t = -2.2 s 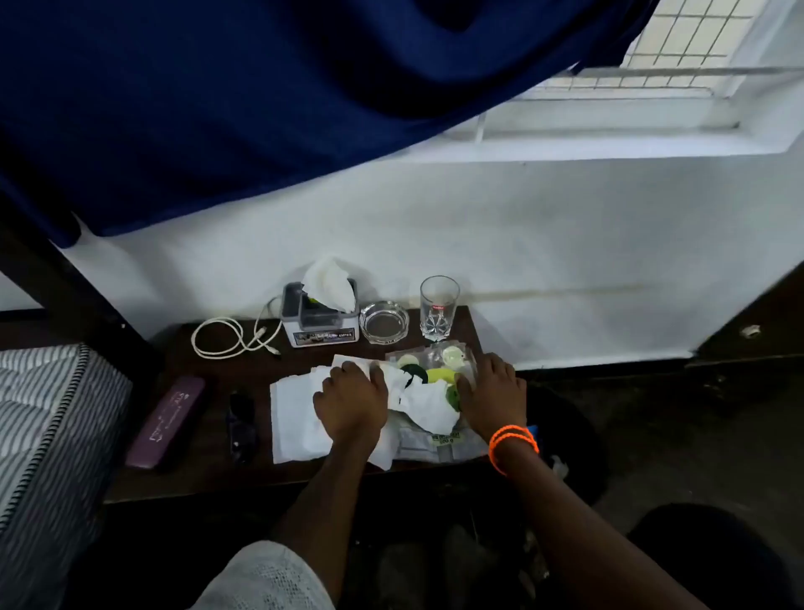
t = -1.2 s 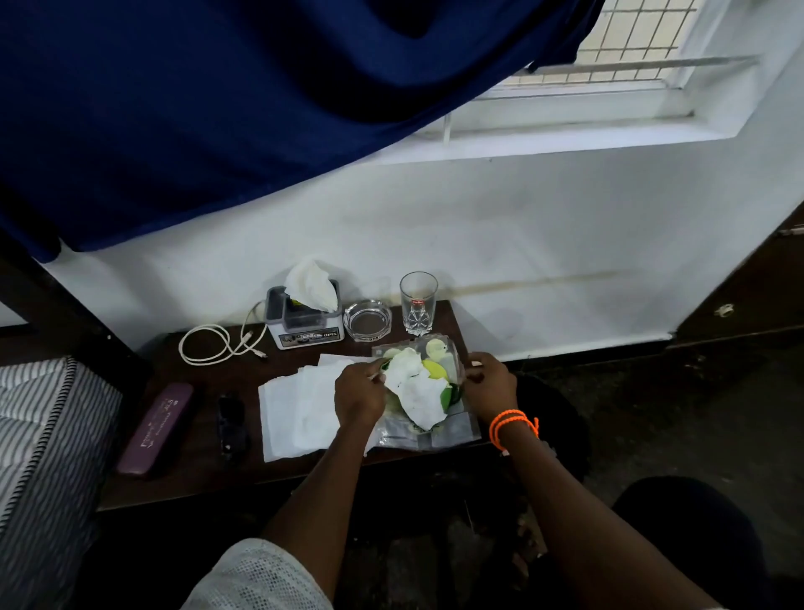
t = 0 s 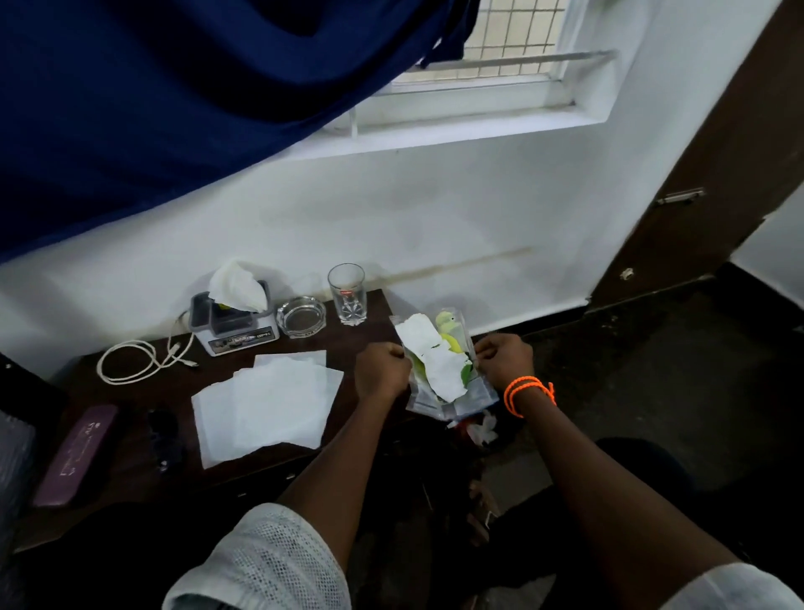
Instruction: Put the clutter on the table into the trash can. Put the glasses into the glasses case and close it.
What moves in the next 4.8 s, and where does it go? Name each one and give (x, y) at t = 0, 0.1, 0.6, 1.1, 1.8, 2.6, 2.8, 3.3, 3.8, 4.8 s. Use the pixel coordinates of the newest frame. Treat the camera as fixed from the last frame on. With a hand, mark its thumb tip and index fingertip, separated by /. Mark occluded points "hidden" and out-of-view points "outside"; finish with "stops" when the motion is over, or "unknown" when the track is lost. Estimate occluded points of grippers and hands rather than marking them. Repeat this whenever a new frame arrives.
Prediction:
clear plastic wrapper with tissues and lime scraps: (442, 366) (457, 369) (481, 387) (470, 407) hidden hidden hidden hidden hidden hidden
purple glasses case: (77, 454) (77, 454) (77, 454) (77, 454) (77, 454) (77, 454) (84, 445) (27, 429) outside outside
left hand: (409, 363)/(410, 357) (430, 369)/(431, 367) (466, 384)/(459, 388) (446, 357)/(447, 364) (229, 392)/(236, 399) (79, 453)/(55, 451) (98, 470)/(58, 453) (40, 424)/outside outside outside
right hand: (482, 365)/(477, 359) (495, 368)/(488, 362) (513, 384)/(501, 376) (477, 370)/(470, 355) (277, 372)/(269, 366) (107, 438)/(95, 434) (105, 438)/(90, 432) (57, 426)/(48, 418) outside/(15, 373) outside

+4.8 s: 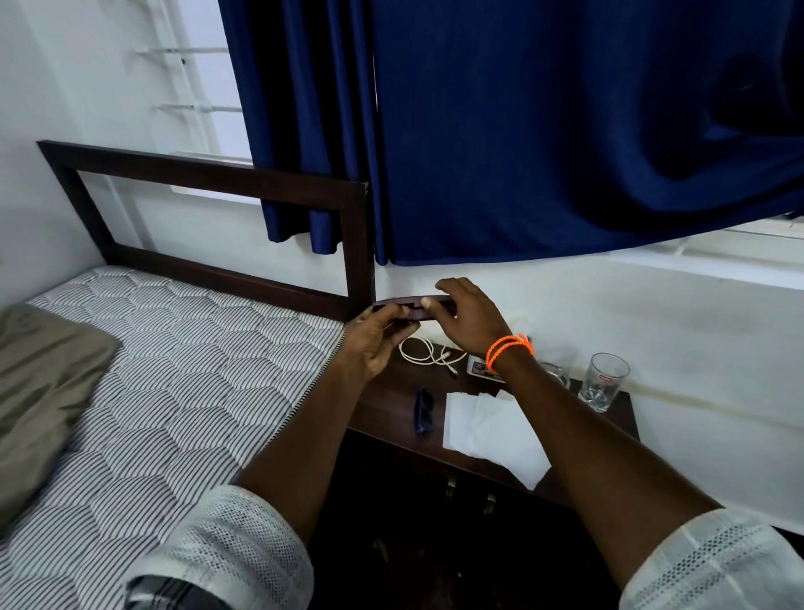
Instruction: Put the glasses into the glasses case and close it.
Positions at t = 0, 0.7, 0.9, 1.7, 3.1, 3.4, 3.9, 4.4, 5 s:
purple glasses case: (412, 308) (403, 328) (400, 335) (391, 339) (436, 276) (433, 274) (429, 272) (429, 276) (433, 288)
dark blue sunglasses: (423, 411) (423, 411) (423, 411) (420, 417) (433, 284) (430, 287) (425, 287) (428, 288) hidden
left hand: (407, 314)/(404, 308) (377, 304)/(397, 319) (367, 318)/(384, 329) (360, 325)/(379, 333) (397, 258)/(430, 268) (395, 255)/(428, 268) (390, 252)/(422, 268) (386, 257)/(412, 268) (374, 264)/(413, 268)
right hand: (430, 298)/(437, 289) (422, 302)/(427, 314) (434, 302)/(433, 325) (425, 401)/(414, 406) (445, 282)/(434, 271) (445, 291)/(437, 272) (436, 292)/(436, 273) (475, 242)/(481, 254) (481, 241)/(457, 274)

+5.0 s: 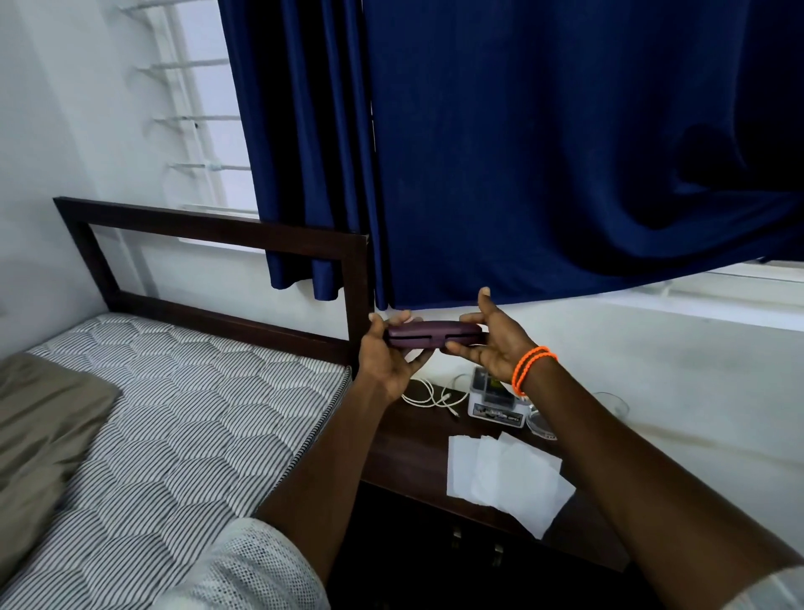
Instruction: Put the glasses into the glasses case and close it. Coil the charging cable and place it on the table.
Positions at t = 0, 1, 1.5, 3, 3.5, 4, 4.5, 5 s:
purple glasses case: (433, 335) (424, 348) (410, 376) (376, 428) (378, 423) (380, 431) stops
white charging cable: (436, 395) (436, 395) (436, 395) (436, 395) (426, 384) (419, 377) (453, 292) (509, 181)
left hand: (376, 313)/(413, 316) (419, 349)/(415, 351) (413, 401)/(397, 377) (387, 445)/(361, 432) (390, 429)/(359, 419) (391, 409)/(365, 406) (422, 300)/(401, 306) (506, 208)/(498, 212)
right hand: (477, 291)/(456, 321) (445, 339)/(451, 335) (426, 373)/(433, 366) (388, 422)/(400, 409) (449, 400)/(445, 400) (439, 366)/(434, 367) (473, 253)/(464, 254) (543, 143)/(539, 158)

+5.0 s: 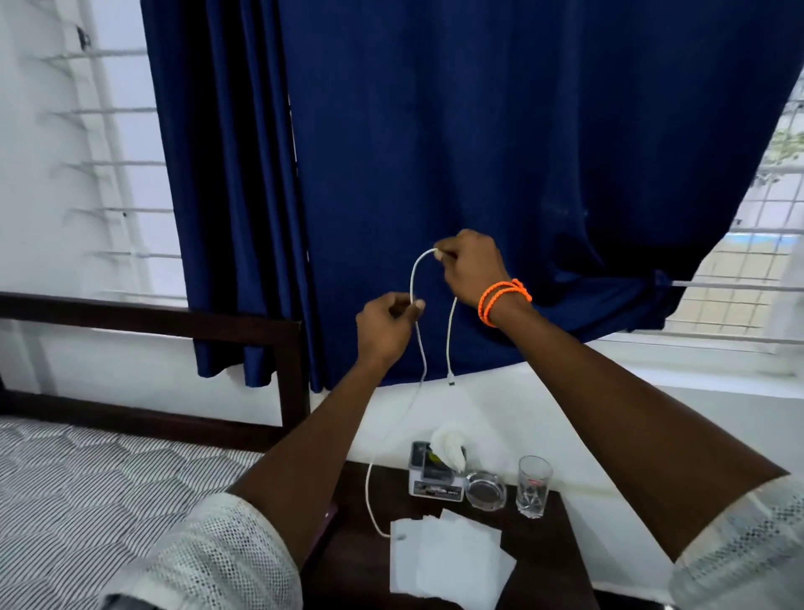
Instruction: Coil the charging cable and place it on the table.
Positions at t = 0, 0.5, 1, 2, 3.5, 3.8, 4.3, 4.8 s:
white charging cable: (418, 283) (442, 279) (442, 276) (430, 295) (457, 304) (456, 326) (459, 350) (458, 348)
left hand: (420, 302)/(415, 304) (423, 282)/(426, 283) (416, 304)/(423, 309) (425, 287)/(429, 293) (440, 305)/(439, 316) (437, 301)/(444, 311) (424, 294)/(432, 306) (437, 300)/(456, 323)
right hand: (444, 252)/(443, 262) (458, 298)/(460, 296) (465, 279)/(465, 289) (437, 296)/(437, 293) (463, 287)/(458, 291) (453, 302)/(446, 295) (448, 307)/(447, 304) (454, 286)/(446, 298)

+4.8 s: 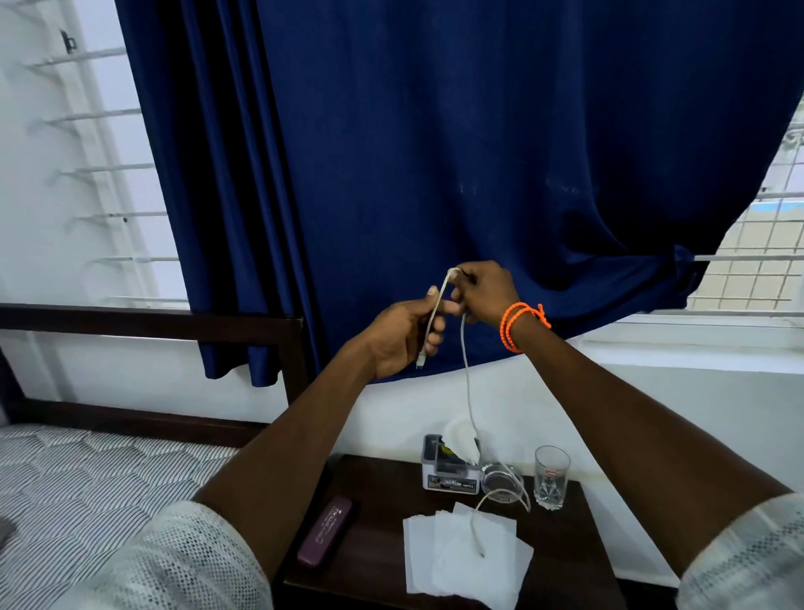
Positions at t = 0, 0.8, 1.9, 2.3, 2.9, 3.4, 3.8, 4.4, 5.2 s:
white charging cable: (462, 340) (428, 306) (423, 304) (417, 292) (399, 279) (400, 267) (412, 276) (431, 284) (397, 255)
left hand: (438, 290)/(458, 313) (398, 273)/(387, 243) (424, 328)/(437, 318) (424, 284)/(448, 272) (394, 257)/(402, 249) (399, 272)/(401, 279) (418, 284)/(398, 298) (440, 281)/(461, 281) (398, 237)/(409, 237)
right hand: (456, 273)/(448, 287) (416, 312)/(422, 322) (429, 275)/(423, 272) (434, 293)/(410, 287) (420, 307)/(418, 315) (432, 300)/(429, 301) (445, 267)/(438, 266) (440, 244)/(435, 244) (423, 283)/(427, 286)

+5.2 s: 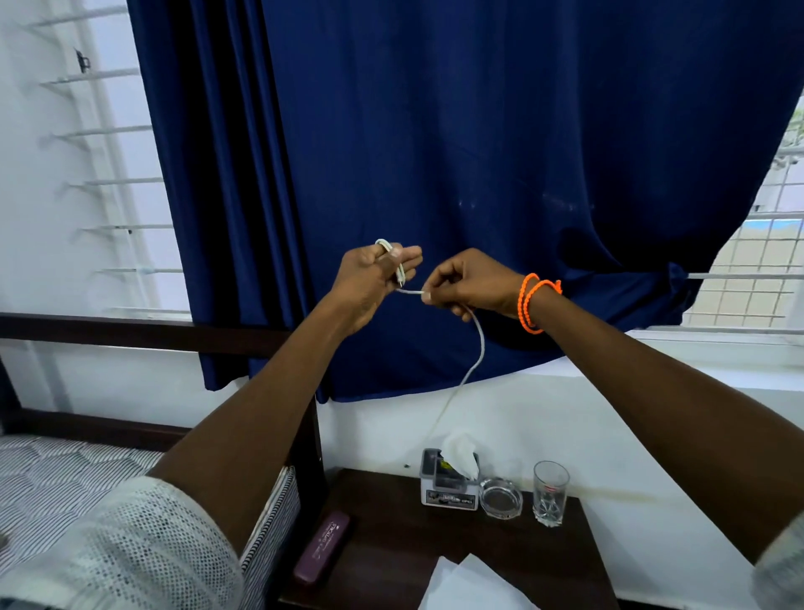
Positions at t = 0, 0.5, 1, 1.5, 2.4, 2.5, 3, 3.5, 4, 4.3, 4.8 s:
white charging cable: (398, 270) (415, 310) (443, 329) (434, 288) (418, 307) (423, 317) (423, 315) (425, 320) (427, 317) (425, 302) (440, 316)
left hand: (400, 253)/(410, 254) (429, 317)/(411, 328) (452, 331)/(460, 332) (434, 273)/(451, 265) (430, 300)/(435, 310) (431, 304)/(442, 316) (426, 293)/(453, 311) (416, 296)/(438, 309) (417, 290)/(438, 309) (413, 283)/(435, 293) (431, 292)/(440, 312)
right hand: (424, 298)/(428, 301) (459, 284)/(454, 275) (452, 275)/(448, 267) (442, 294)/(420, 295) (432, 298)/(436, 300) (433, 300)/(437, 298) (426, 285)/(428, 287) (424, 288)/(422, 291) (423, 281)/(423, 289) (427, 271)/(427, 278) (431, 288)/(432, 290)

